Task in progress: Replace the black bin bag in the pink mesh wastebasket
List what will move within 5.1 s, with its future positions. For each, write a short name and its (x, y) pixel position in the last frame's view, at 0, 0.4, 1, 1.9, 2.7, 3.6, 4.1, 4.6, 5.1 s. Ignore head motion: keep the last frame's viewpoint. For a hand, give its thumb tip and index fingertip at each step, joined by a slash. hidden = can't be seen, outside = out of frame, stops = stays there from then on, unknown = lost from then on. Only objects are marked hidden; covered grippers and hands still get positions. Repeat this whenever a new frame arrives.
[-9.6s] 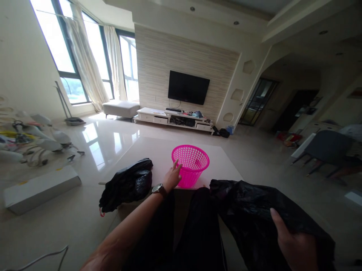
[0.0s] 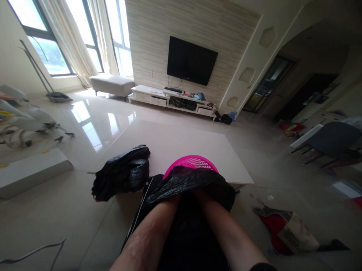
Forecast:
pink mesh wastebasket: (191, 170) (191, 170) (191, 170) (191, 170) (196, 170) (192, 177) (193, 176) (190, 165) (191, 161)
black bin bag: (191, 187) (189, 195) (197, 194) (193, 182) (198, 169) (194, 180) (195, 180) (193, 168) (194, 163)
left hand: (182, 175)/(182, 178) (189, 200)/(189, 191) (172, 179)/(174, 167) (164, 189)/(162, 184) (180, 191)/(177, 180) (176, 205)/(174, 196) (175, 209)/(173, 198) (163, 206)/(167, 194) (162, 208)/(167, 198)

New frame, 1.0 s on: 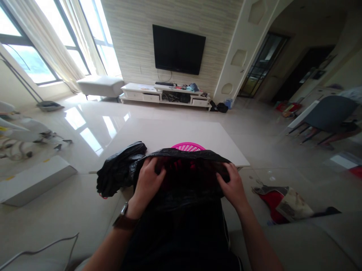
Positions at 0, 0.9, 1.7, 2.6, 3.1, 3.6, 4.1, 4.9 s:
pink mesh wastebasket: (187, 160) (187, 160) (189, 158) (187, 165) (187, 164) (184, 155) (185, 151) (184, 154)
black bin bag: (187, 177) (186, 169) (189, 156) (187, 167) (187, 166) (184, 156) (185, 151) (186, 154)
left hand: (163, 166)/(163, 156) (158, 177)/(157, 174) (173, 178)/(170, 169) (170, 189)/(168, 182) (171, 194)/(169, 185) (160, 193)/(163, 183) (159, 195)/(164, 186) (162, 198)/(165, 190)
right hand: (219, 172)/(219, 162) (214, 182)/(213, 180) (209, 171)/(214, 167) (205, 199)/(204, 189) (202, 194)/(199, 186) (205, 167)/(201, 159) (194, 169)/(196, 156) (203, 185)/(198, 180)

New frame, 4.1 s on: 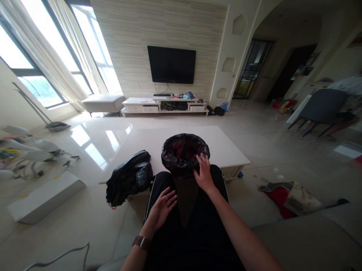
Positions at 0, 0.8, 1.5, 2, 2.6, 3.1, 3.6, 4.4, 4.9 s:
right hand: (195, 169)/(196, 157) (205, 182)/(200, 178) (205, 180)/(202, 175) (203, 183)/(200, 177) (204, 181)/(201, 175) (203, 182)/(200, 178) stops

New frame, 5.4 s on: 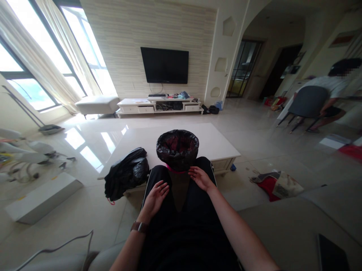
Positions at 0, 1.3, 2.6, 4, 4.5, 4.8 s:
left hand: (160, 187)/(162, 182) (160, 188)/(161, 182) (159, 189)/(160, 183) (159, 163)/(163, 160) stops
right hand: (194, 170)/(192, 168) (194, 170)/(193, 168) (191, 172)/(190, 168) (190, 172)/(190, 170) (189, 171)/(190, 170) (180, 157)/(178, 154)

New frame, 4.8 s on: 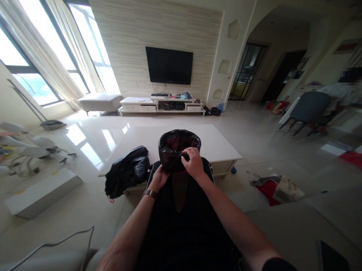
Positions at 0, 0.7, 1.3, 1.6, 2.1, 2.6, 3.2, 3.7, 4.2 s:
left hand: (164, 165)/(168, 162) (167, 165)/(167, 163) (166, 165)/(166, 164) (166, 165)/(166, 165) (166, 166)/(166, 165) (166, 166)/(166, 165) (167, 166)/(167, 163) (168, 166)/(167, 165) (174, 162)/(167, 161)
right hand: (183, 157)/(181, 155) (187, 153)/(183, 151) (185, 167)/(184, 168) (191, 160)/(193, 161) (178, 169)/(179, 169) (190, 154)/(183, 153) (187, 168)/(184, 162) (185, 175)/(180, 169) (184, 178)/(179, 170)

